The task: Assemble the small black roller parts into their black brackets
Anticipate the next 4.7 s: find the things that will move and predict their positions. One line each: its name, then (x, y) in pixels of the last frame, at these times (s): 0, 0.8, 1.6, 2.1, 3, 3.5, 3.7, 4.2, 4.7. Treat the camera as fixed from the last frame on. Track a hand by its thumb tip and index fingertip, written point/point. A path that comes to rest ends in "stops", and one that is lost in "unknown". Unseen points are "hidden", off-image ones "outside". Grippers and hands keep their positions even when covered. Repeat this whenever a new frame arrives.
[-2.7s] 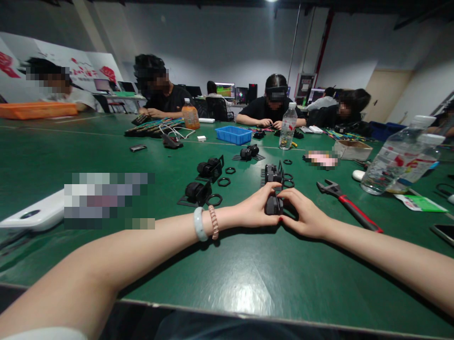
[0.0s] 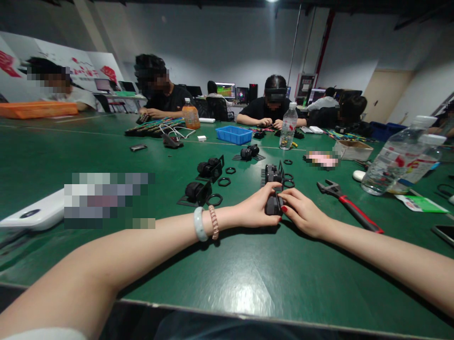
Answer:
right hand: (283, 209)/(275, 200) (285, 219)/(278, 200) stops

